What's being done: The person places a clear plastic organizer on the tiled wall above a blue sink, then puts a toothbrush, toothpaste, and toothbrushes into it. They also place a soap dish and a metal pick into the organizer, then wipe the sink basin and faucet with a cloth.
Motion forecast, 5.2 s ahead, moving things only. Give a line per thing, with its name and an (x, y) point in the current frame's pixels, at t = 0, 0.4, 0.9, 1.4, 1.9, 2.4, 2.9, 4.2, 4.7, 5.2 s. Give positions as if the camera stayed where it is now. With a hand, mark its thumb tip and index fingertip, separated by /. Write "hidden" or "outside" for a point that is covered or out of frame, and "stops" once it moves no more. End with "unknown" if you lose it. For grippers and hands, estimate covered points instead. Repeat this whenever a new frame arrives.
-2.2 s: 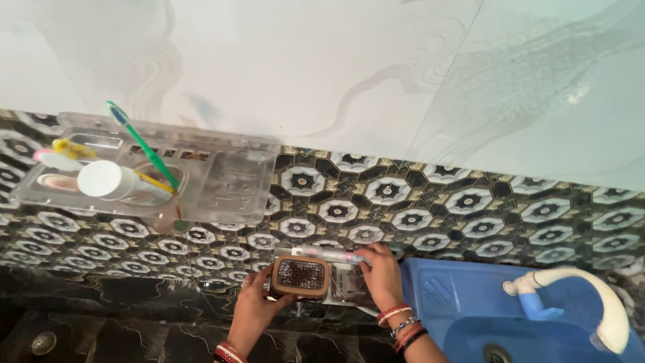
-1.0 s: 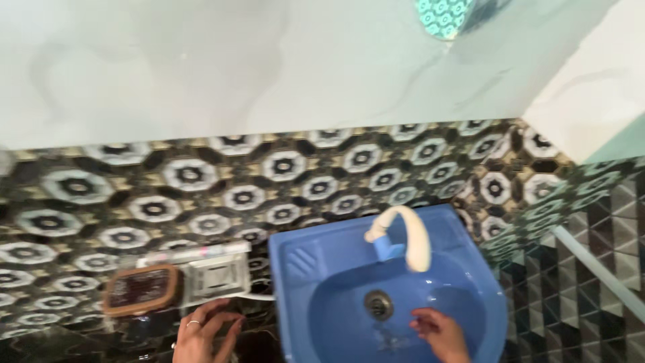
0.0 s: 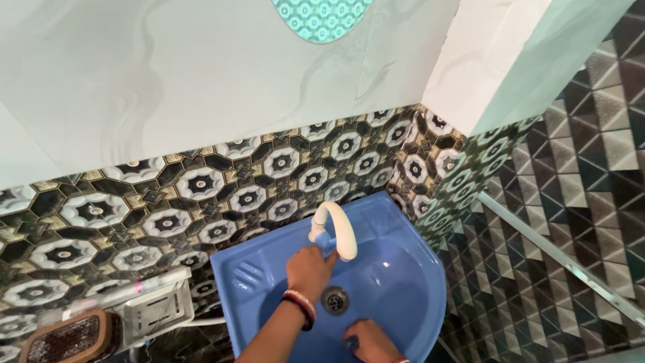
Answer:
small grey scrubbing cloth: (352, 343) (347, 322) (340, 296) (328, 285) (344, 279) (353, 266) (353, 174) (353, 300) (348, 233) (360, 276)
left hand: (339, 255)/(318, 263) (326, 249)/(322, 253) (325, 248)/(316, 261) (307, 267)/(324, 270) (306, 267)/(318, 261) (319, 264)/(329, 256) (328, 271)/(332, 257) (312, 291)/(324, 283) (340, 262)/(311, 258) (346, 246)/(302, 243)
right hand: (359, 352)/(346, 340) (350, 348)/(343, 347) (344, 283)/(336, 279) (337, 271)/(325, 270) (346, 260)/(335, 258) (357, 253)/(350, 251) (364, 176)/(351, 173) (348, 255)/(335, 253) (352, 217)/(344, 219) (363, 260)/(355, 269)

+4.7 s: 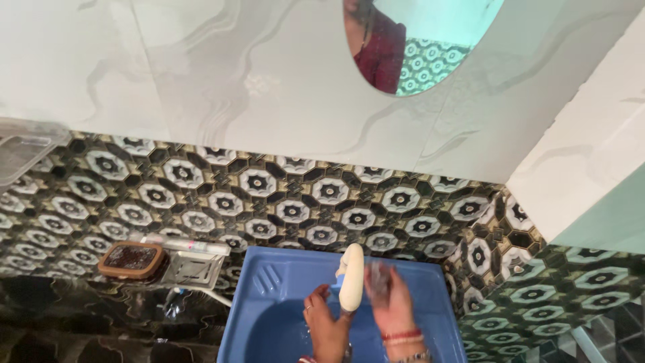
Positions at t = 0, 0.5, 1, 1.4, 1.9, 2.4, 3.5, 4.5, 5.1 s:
small grey scrubbing cloth: (379, 281) (374, 331) (374, 338) (361, 345) (383, 201) (369, 231) (383, 218) (411, 187) (383, 209)
left hand: (353, 306)/(330, 285) (365, 293)/(325, 266) (358, 288)/(338, 249) (358, 290)/(346, 251) (330, 298)/(318, 241) (308, 279)/(294, 234) (294, 279)/(292, 249) (285, 290)/(281, 258) (281, 292)/(277, 260)
right hand: (391, 267)/(381, 265) (386, 318)/(374, 321) (382, 326)/(375, 328) (366, 338)/(362, 323) (401, 218)/(383, 201) (369, 244)/(367, 216) (377, 222)/(380, 211) (399, 200)/(398, 187) (388, 209)/(385, 207)

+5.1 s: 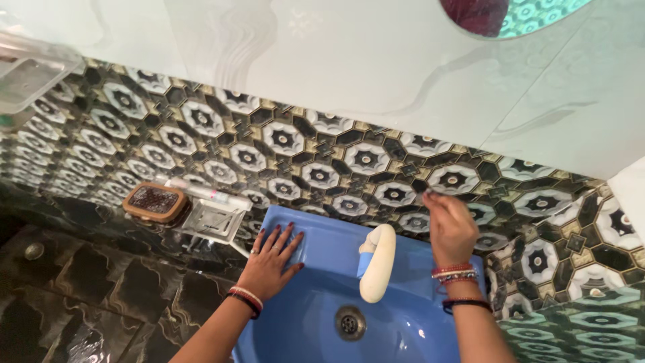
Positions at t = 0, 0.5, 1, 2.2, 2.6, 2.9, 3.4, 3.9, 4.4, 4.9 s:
small grey scrubbing cloth: (427, 194) (434, 206) (451, 207) (327, 287) (265, 224) (256, 225) (280, 238) (356, 241) (389, 230) (451, 215)
left hand: (301, 264)/(300, 230) (300, 265)/(299, 232) (296, 266)/(295, 233) (314, 267)/(320, 266) (257, 214)/(261, 212) (249, 215)/(253, 211) (270, 224)/(273, 219) (350, 243)/(348, 237) (368, 241)/(373, 230) (304, 259)/(305, 227)
right hand: (434, 195)/(430, 192) (443, 212)/(434, 206) (468, 214)/(459, 208) (333, 306)/(335, 292) (263, 334)/(269, 314) (259, 354)/(263, 342) outside (361, 271)/(363, 233) (406, 240)/(405, 222) (457, 225)/(458, 218)

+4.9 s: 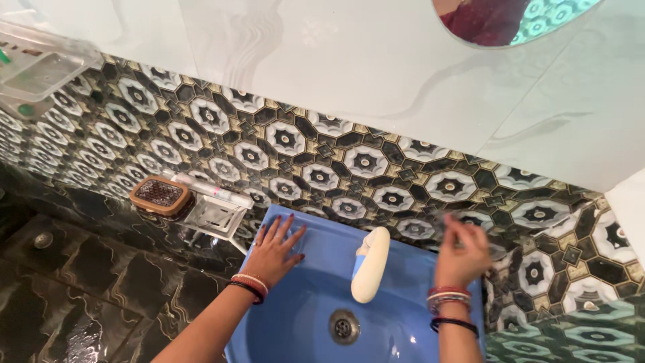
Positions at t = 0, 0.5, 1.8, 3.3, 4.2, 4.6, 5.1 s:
small grey scrubbing cloth: (446, 217) (446, 229) (457, 212) (408, 218) (378, 216) (371, 206) (361, 192)
left hand: (302, 257)/(304, 225) (302, 262)/(305, 233) (301, 261)/(304, 231) (297, 261)/(300, 232) (296, 263)/(300, 233) (307, 281)/(306, 235) (301, 274)/(305, 238)
right hand: (452, 226)/(453, 220) (450, 240)/(449, 232) (460, 223)/(458, 218) (420, 220)/(411, 210) (384, 224)/(375, 214) (382, 214)/(364, 201) (374, 200)/(362, 196)

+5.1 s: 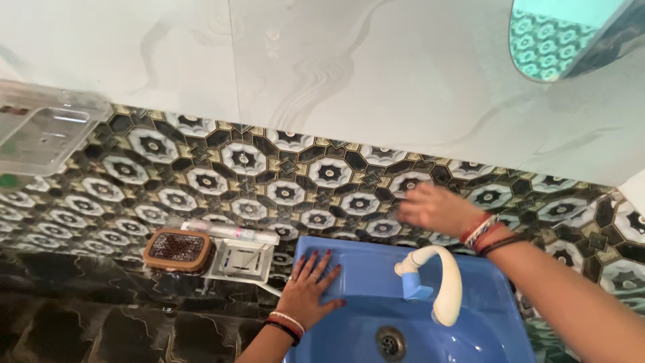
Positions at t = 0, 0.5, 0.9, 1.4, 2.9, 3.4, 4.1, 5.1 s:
small grey scrubbing cloth: (399, 209) (411, 191) (400, 206) (360, 215) (347, 191) (330, 203) (373, 172) (353, 170)
left hand: (344, 298)/(337, 260) (342, 280)/(335, 246) (336, 278)/(334, 245) (330, 277)/(334, 247) (332, 279)/(331, 250) (333, 281)/(331, 253) stops
right hand: (414, 215)/(400, 213) (409, 205)/(407, 200) (385, 224)/(385, 220) (372, 225)/(370, 215) (354, 207)/(348, 195) (339, 215)/(330, 201) (388, 187)/(382, 178) (356, 187)/(346, 173)

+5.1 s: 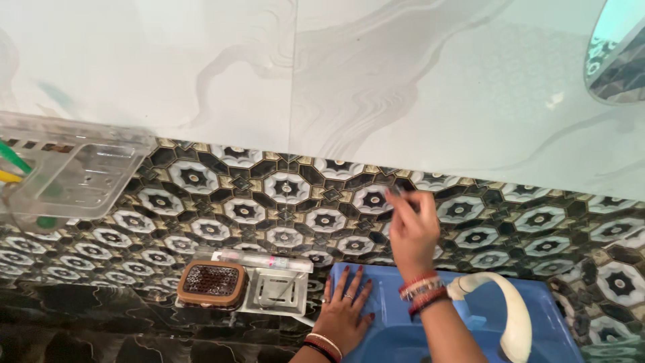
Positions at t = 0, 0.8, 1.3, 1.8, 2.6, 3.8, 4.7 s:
small grey scrubbing cloth: (395, 192) (348, 202) (342, 186) (330, 206) (391, 298) (419, 285) (424, 275)
left hand: (373, 314)/(368, 279) (336, 297)/(326, 260) (296, 285)/(280, 251) (288, 292)/(269, 259) (335, 317)/(328, 278) (353, 322)/(347, 286) (353, 323)/(347, 288)
right hand: (399, 210)/(389, 196) (362, 214)/(351, 202) (342, 208)/(339, 202) (335, 228)/(326, 218) (396, 310)/(385, 293) (408, 302)/(409, 282) (407, 285)/(431, 267)

